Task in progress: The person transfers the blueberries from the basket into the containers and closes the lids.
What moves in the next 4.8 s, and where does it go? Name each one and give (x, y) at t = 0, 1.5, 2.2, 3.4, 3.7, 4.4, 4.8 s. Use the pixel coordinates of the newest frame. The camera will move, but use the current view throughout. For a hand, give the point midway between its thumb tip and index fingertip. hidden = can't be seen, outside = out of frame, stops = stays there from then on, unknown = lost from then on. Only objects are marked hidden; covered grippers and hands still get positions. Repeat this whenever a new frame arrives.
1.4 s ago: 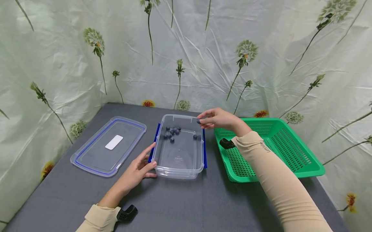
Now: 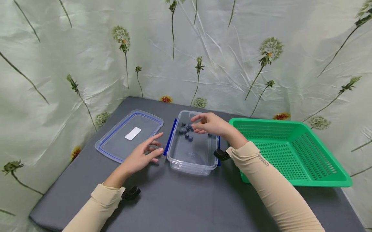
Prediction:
clear plastic lid with blue seal: (131, 135) (130, 135) (131, 136) (137, 128) (151, 124) (195, 133) (199, 137)
left hand: (160, 142) (104, 126) (108, 133) (112, 127) (122, 124) (165, 134) (170, 132)
right hand: (189, 124) (132, 148) (143, 145) (153, 133) (173, 130) (221, 134) (228, 137)

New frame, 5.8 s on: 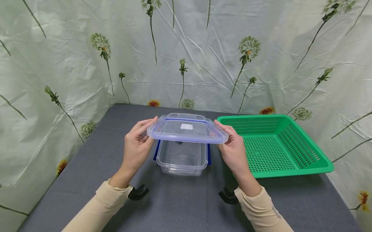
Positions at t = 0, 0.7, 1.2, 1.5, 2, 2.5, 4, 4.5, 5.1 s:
clear plastic lid with blue seal: (187, 128) (185, 116) (185, 124) (185, 128) (185, 132) (183, 136) (183, 138) stops
left hand: (155, 124) (154, 114) (161, 117) (163, 120) (164, 125) (164, 128) (164, 130) (164, 131) (162, 133)
right hand: (211, 128) (211, 118) (208, 119) (205, 123) (204, 126) (202, 129) (200, 133) (200, 135) (201, 142)

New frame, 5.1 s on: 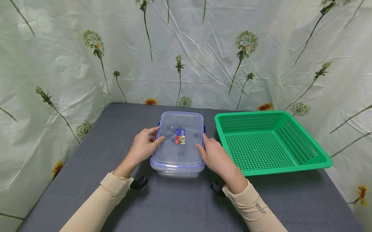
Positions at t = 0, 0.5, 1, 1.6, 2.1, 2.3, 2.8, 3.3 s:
left hand: (159, 133) (154, 136) (149, 146) (153, 148) (153, 146) stops
right hand: (199, 140) (201, 144) (202, 148) (200, 149) (201, 146) stops

